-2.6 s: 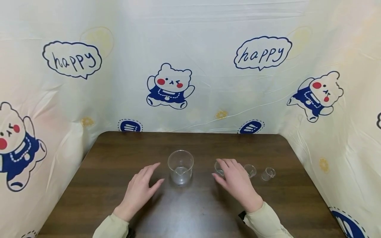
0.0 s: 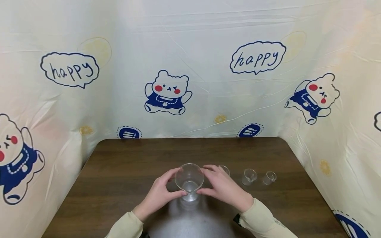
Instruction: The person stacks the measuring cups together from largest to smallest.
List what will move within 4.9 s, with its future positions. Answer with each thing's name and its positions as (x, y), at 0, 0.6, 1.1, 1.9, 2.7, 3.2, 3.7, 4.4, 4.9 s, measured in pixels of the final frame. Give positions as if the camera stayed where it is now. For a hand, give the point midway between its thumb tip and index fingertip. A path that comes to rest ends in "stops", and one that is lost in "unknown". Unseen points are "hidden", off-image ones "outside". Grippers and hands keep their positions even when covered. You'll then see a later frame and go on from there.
large clear measuring cup: (189, 182) (199, 192) (203, 197) (203, 200) stops
left hand: (179, 181) (190, 193) (193, 197) (194, 201) (198, 201) stops
right hand: (191, 183) (202, 194) (205, 199) (205, 203) (205, 202) (214, 190) (214, 175) stops

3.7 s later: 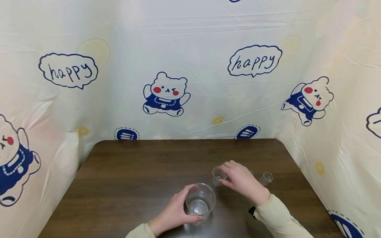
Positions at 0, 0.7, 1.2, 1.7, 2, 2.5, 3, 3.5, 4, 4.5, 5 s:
medium clear measuring cup: (219, 177) (219, 176) (220, 176) (219, 175) (220, 177) (221, 180) (224, 180) (224, 181) (223, 182) (218, 181) (212, 185)
right hand: (212, 176) (213, 175) (213, 175) (213, 175) (215, 176) (218, 180) (220, 179) (219, 179) (218, 179) (213, 181) (206, 185)

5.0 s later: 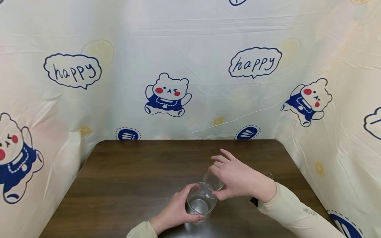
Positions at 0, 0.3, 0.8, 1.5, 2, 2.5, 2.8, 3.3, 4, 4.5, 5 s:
medium clear measuring cup: (213, 183) (209, 187) (205, 192) (204, 194) (203, 196) (201, 197) (201, 198) (200, 200) (200, 202) stops
right hand: (208, 184) (204, 187) (199, 192) (198, 193) (197, 195) (195, 197) (194, 197) (195, 199) (194, 201) stops

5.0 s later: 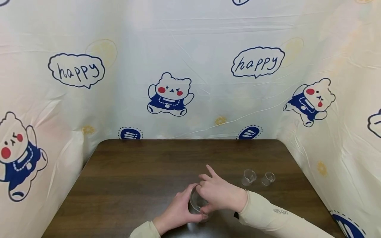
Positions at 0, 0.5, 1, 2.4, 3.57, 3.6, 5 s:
right hand: (196, 202) (195, 204) (195, 205) (194, 205) (196, 204) (196, 204) (221, 186)

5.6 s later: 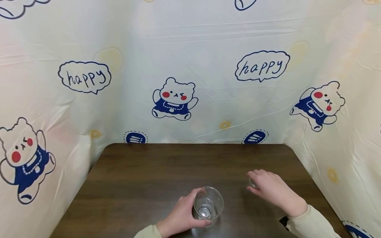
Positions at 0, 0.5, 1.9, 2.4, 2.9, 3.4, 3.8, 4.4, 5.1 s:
small clear measuring cup: (254, 183) (254, 183) (254, 184) (254, 184) (254, 185) (253, 186) (250, 186) (250, 189) (246, 188)

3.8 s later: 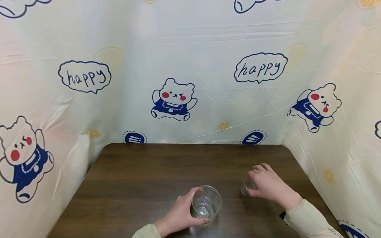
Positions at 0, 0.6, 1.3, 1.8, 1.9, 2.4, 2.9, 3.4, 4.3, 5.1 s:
small clear measuring cup: (248, 186) (248, 189) (244, 188) (238, 188) (236, 188) (224, 187) (214, 190) (211, 193) (207, 198) (205, 201)
right hand: (244, 185) (244, 188) (241, 187) (233, 187) (232, 188) (219, 188) (208, 189) (205, 193) (202, 199) (200, 201)

